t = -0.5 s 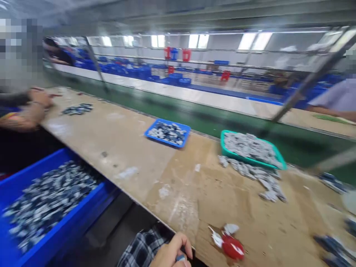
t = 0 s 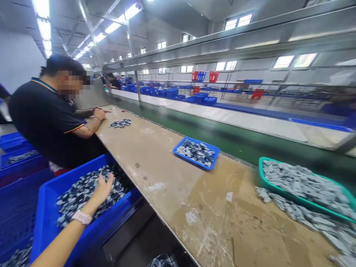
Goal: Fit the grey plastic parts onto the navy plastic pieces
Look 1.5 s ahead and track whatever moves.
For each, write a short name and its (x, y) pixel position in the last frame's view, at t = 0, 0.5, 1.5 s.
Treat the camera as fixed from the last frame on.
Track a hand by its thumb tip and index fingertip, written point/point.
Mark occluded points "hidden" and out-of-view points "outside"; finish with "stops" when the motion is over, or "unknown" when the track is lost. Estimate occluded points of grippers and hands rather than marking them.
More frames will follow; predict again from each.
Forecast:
left hand: (114, 176)/(110, 177) (313, 234)/(309, 228) outside

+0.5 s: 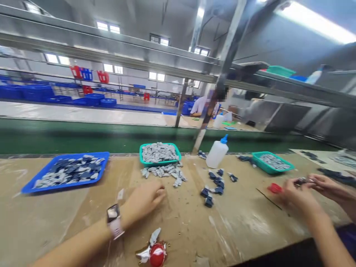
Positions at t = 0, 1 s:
left hand: (163, 195)/(163, 192) (209, 195)/(214, 189)

